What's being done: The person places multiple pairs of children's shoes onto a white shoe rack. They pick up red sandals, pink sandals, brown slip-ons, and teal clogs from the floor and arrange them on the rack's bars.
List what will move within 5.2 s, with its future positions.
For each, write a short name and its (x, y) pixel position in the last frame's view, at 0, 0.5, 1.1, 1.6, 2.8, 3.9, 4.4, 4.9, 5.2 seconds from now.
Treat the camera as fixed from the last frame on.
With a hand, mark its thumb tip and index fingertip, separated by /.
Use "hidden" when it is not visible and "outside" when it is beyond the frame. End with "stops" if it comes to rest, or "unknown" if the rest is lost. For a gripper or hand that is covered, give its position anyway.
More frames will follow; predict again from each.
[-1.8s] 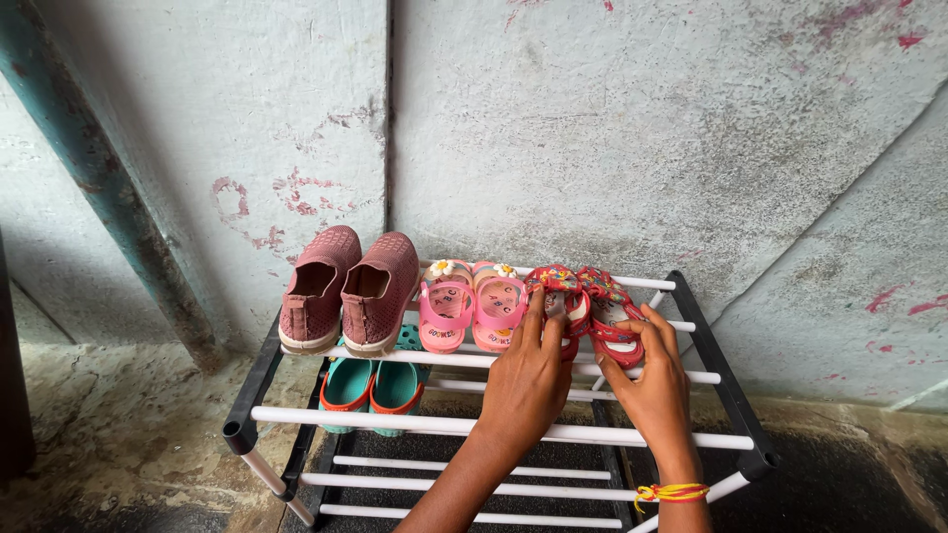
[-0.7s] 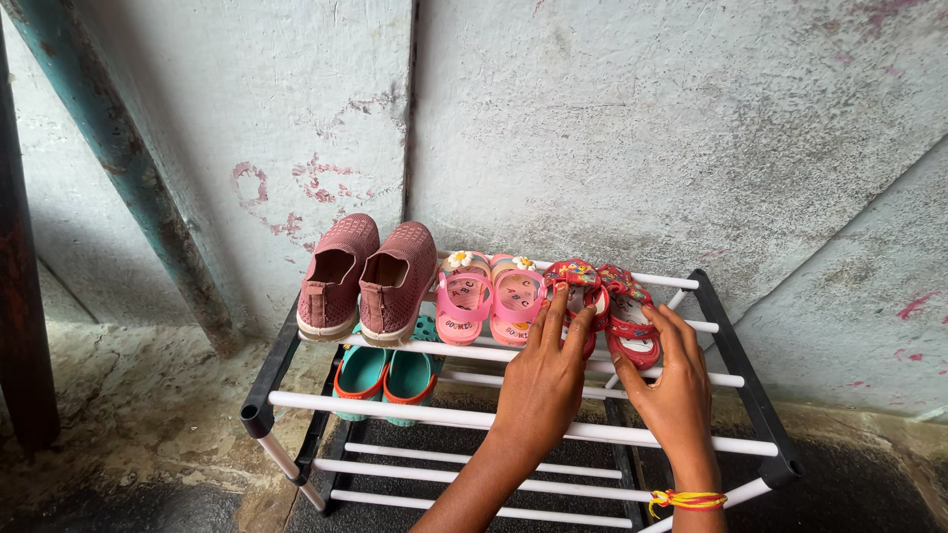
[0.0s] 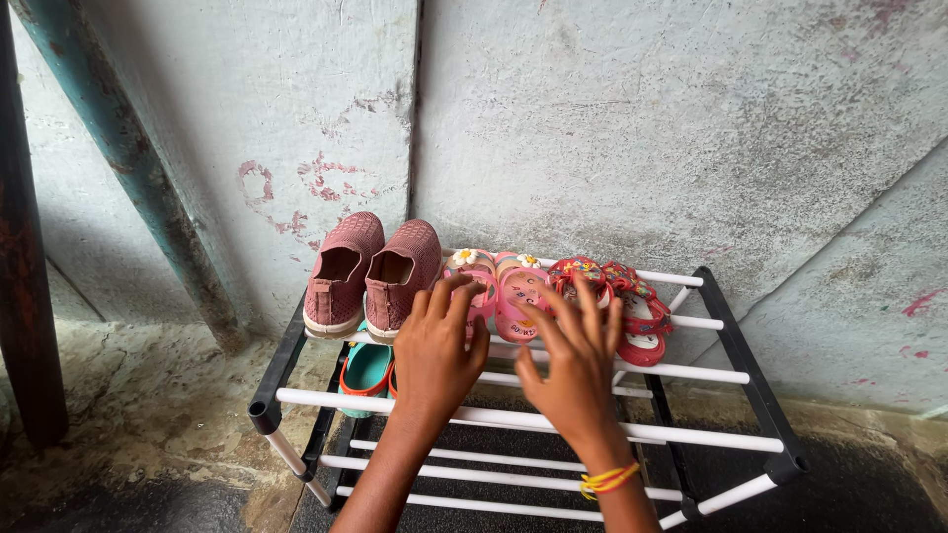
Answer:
left hand: (475, 322)/(472, 286) (477, 320)/(475, 303) (476, 321)/(472, 306) (503, 333)/(505, 308) (575, 351)/(577, 335) (576, 369)/(581, 339) (615, 392)/(622, 367) (691, 423)/(700, 383) (809, 478)/(834, 440)
right hand: (524, 349)/(523, 306) (525, 328)/(512, 307) (521, 331)/(507, 309) (643, 336)/(663, 296) (620, 352)/(655, 324) (617, 359)/(653, 317) (638, 377)/(664, 336) (696, 402)/(708, 372) (813, 457)/(824, 421)

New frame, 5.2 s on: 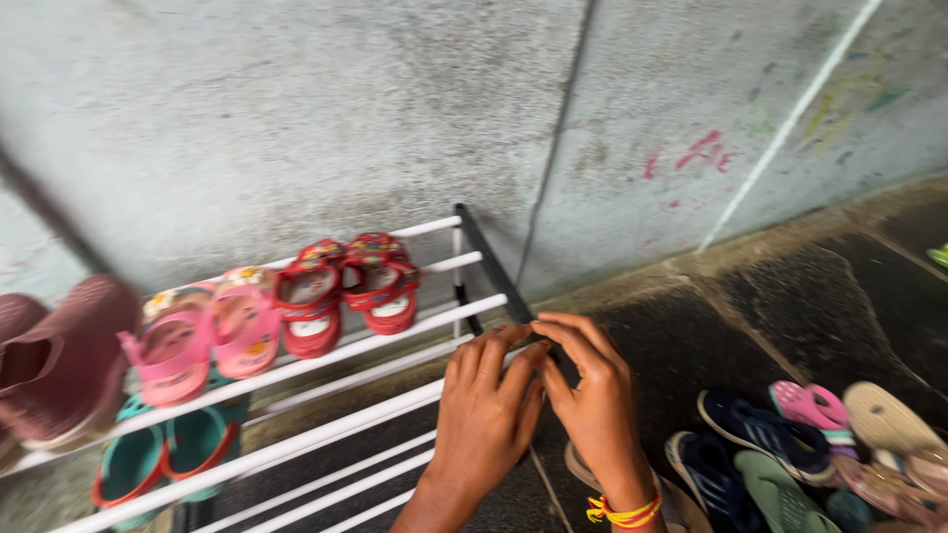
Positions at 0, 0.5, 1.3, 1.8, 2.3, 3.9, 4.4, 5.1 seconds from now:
navy sneaker (left foot): (711, 483) (711, 483) (711, 483) (726, 493) (701, 476) hidden (183, 452) (173, 462)
navy sneaker (right foot): (767, 434) (767, 434) (767, 434) (753, 423) (751, 441) (387, 478) (276, 415) (285, 418)
left hand: (538, 383)/(541, 342) (696, 429)/(710, 391) (678, 525)/(689, 482) (678, 505)/(697, 462) (644, 473)/(644, 470) unknown
right hand: (543, 359)/(540, 324) (694, 407)/(702, 376) (741, 484)/(761, 453) (753, 472)/(766, 432) (750, 477)/(771, 467) (426, 493)/(440, 490) (295, 418)/(314, 409) (297, 439)/(307, 403)

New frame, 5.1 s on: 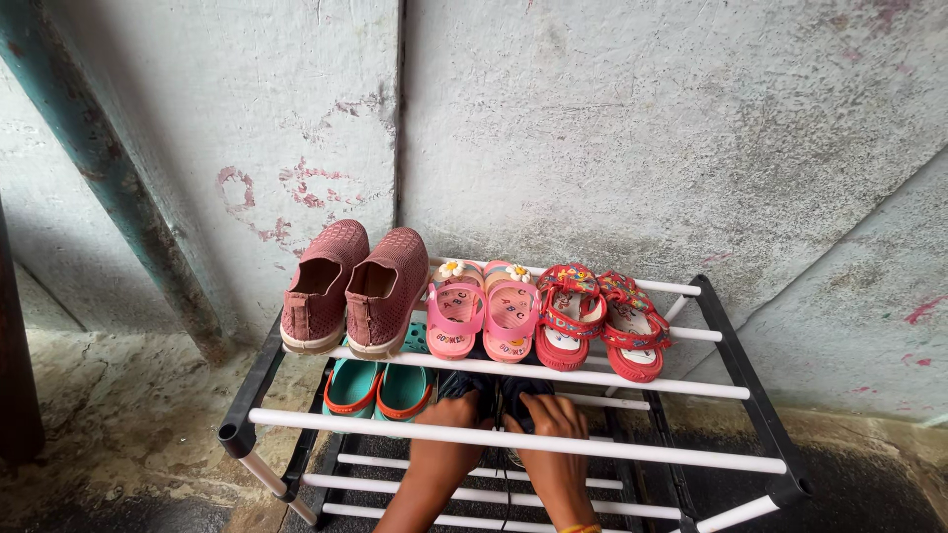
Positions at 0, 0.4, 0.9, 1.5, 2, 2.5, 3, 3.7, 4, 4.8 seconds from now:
navy sneaker (right foot): (526, 401) (530, 413) (530, 413) (544, 422) (552, 426) (564, 430) stops
left hand: (488, 426)/(473, 412) (479, 472)/(460, 395) (480, 458)/(460, 413) (482, 441)/(460, 412) (478, 439)/(452, 406) (475, 443)/(449, 392) (414, 429)/(401, 393) (409, 435)/(398, 402) (410, 436)/(398, 402) (356, 422)/(364, 393)
right hand: (509, 421)/(526, 395) (512, 443)/(553, 391) (512, 443)/(552, 395) (521, 451)/(560, 434) (532, 459)/(574, 437) (543, 465)/(598, 431) (455, 456)/(501, 398) (442, 435)/(490, 391) (442, 437)/(491, 384) (399, 429)/(391, 400)

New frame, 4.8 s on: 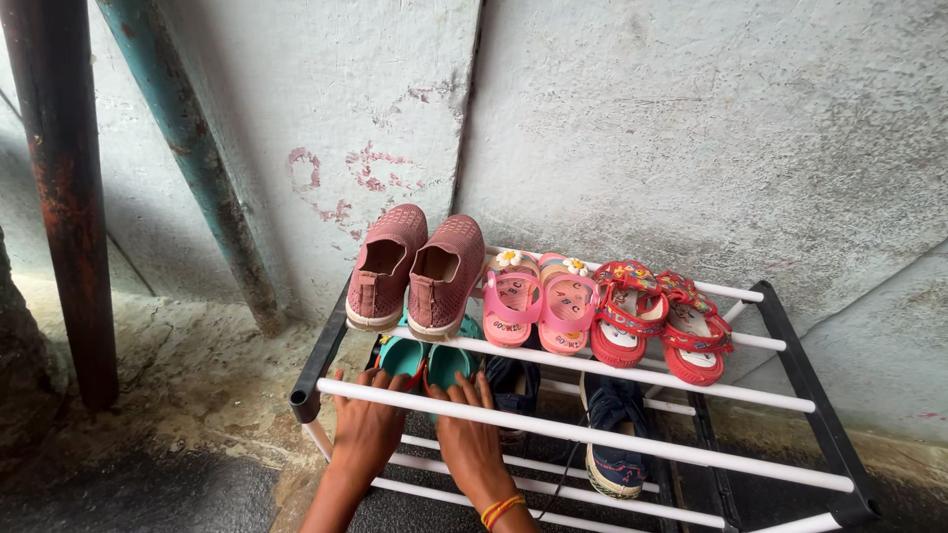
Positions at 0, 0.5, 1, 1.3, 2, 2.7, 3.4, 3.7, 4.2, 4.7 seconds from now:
navy sneaker (left foot): (512, 388) (512, 388) (512, 388) (512, 388) (506, 384) (504, 405) (505, 403) (505, 403) (504, 424) (504, 424)
navy sneaker (right foot): (613, 432) (613, 432) (613, 432) (613, 432) (613, 432) (613, 432) (613, 432) (613, 432) (611, 422) (593, 422)
teal clog with yellow charm: (398, 360) (385, 385) (387, 384) (388, 385) (388, 398) stops
teal clog with orange strap: (450, 367) (440, 391) (441, 391) (442, 391) (440, 404) stops
left hand: (398, 405)/(407, 377) (378, 448)/(391, 414) (376, 458)/(392, 417) (393, 462)/(406, 411) (490, 428)/(494, 390) (493, 471)/(494, 434) (487, 469)/(490, 430) (487, 469)/(489, 429) (573, 480)/(579, 431) (581, 494)/(587, 434)
right hand: (440, 415)/(433, 386) (424, 472)/(423, 428) (421, 480)/(423, 435) (429, 475)/(426, 430) (503, 425)/(514, 395) (500, 472)/(513, 440) (502, 473)/(511, 436) (502, 473)/(511, 433) (594, 462)/(619, 424) (590, 482)/(608, 454)

